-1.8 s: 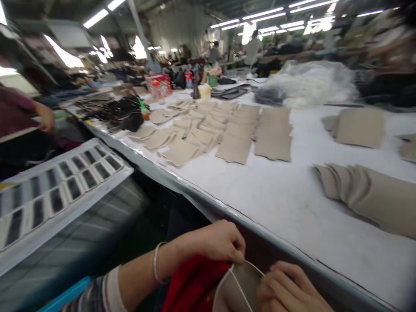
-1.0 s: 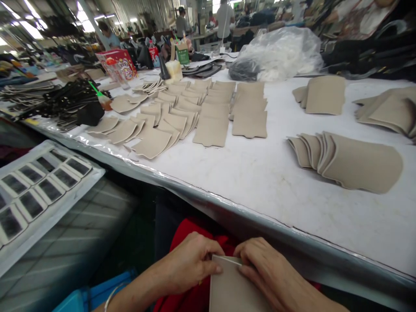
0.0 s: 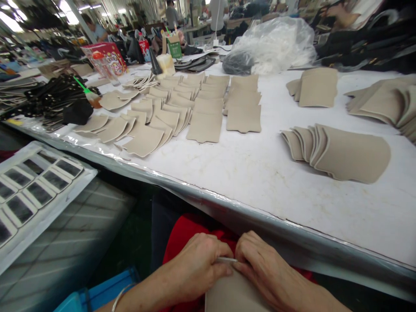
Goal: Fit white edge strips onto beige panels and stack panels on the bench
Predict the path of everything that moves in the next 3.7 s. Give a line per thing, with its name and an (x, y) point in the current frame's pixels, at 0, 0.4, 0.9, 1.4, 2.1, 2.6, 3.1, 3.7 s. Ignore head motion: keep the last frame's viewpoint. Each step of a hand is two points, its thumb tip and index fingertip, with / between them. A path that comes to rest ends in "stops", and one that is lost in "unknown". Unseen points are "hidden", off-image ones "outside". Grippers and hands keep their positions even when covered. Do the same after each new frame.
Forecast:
beige panel with white edge: (233, 293) (241, 294) (240, 291) (246, 291) (237, 251) (304, 211) (366, 147) (327, 146)
stack of curved beige panels: (338, 153) (338, 153) (338, 153) (338, 153) (338, 153) (338, 153) (331, 147) (321, 146)
left hand: (230, 271)/(231, 275) (237, 270)/(240, 284) (228, 269)/(238, 277) (251, 268)/(248, 282) (231, 246)/(222, 258) (273, 183)/(262, 194) (325, 118)/(309, 136) (357, 129)/(325, 127)
right hand: (234, 261)/(242, 272) (244, 271)/(247, 274) (251, 267)/(261, 278) (253, 266)/(263, 279) (252, 250)/(256, 260) (364, 214)/(317, 207) (351, 133)/(353, 141) (350, 133)/(360, 127)

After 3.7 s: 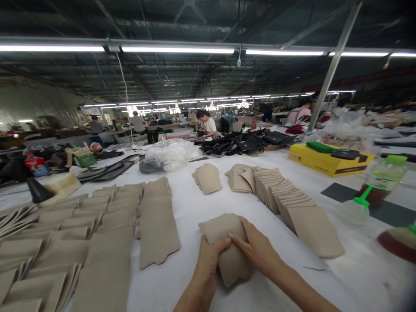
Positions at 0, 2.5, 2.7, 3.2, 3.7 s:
beige panel with white edge: (229, 247) (221, 189) stops
stack of curved beige panels: (226, 247) (215, 184) stops
overlapping batch of flat beige panels: (158, 221) hidden (157, 227) (158, 223) (177, 254)
beige panel with white edge: hidden (161, 240) (161, 240) (159, 241) (182, 291)
right hand: (233, 232)/(237, 217) (197, 199)/(197, 189) (175, 221)/(185, 203) (165, 222)/(170, 218) (189, 252)/(189, 251)

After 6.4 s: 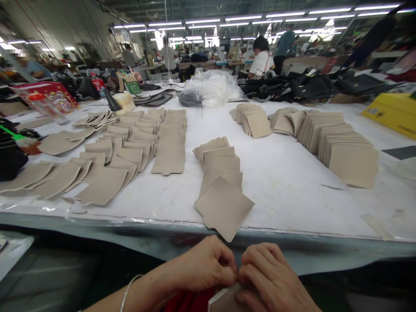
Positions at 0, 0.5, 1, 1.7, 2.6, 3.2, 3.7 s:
beige panel with white edge: (228, 301) (227, 308) (235, 307) (225, 308) outside outside outside
left hand: (230, 283)/(233, 287) (226, 277)/(224, 283) (239, 276)/(239, 291) (213, 296)/(227, 282) (222, 299)/(236, 307) (227, 296)/(242, 308) (233, 300)/(240, 307)
right hand: (244, 279)/(247, 291) (233, 281)/(242, 292) unknown

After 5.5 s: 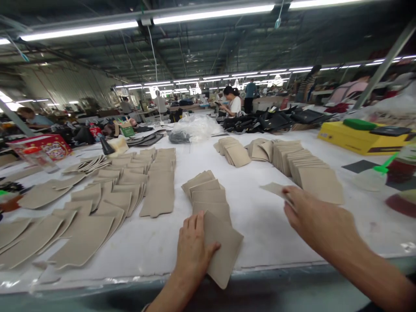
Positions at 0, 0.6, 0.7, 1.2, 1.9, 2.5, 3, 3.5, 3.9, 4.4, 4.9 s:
beige panel with white edge: (276, 191) (262, 203) stops
beige panel with white edge: (220, 246) (226, 291) outside outside outside outside outside outside outside outside outside
left hand: (212, 241)/(202, 212) (210, 260)/(215, 266) (215, 284)/(216, 292) outside outside outside outside outside outside outside outside
right hand: (281, 202)/(278, 197) (236, 269)/(245, 281) (239, 297)/(250, 311) outside outside outside outside outside outside outside outside

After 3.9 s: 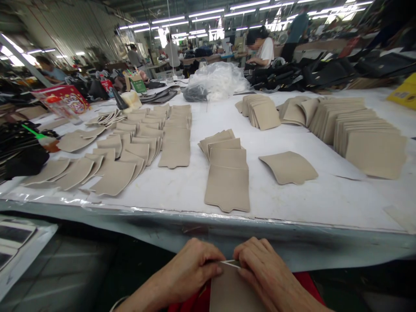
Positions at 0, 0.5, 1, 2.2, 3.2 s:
beige panel with white edge: (232, 290) (234, 292) (234, 294) (244, 292) (244, 292)
left hand: (219, 271)/(223, 283) (214, 277)/(229, 281) (233, 271)/(238, 280) (230, 268)/(236, 272) (239, 261)/(236, 273)
right hand: (243, 265)/(239, 273) (243, 265)/(247, 279) (244, 266)/(248, 280) (255, 271)/(262, 283) (261, 267)/(270, 288)

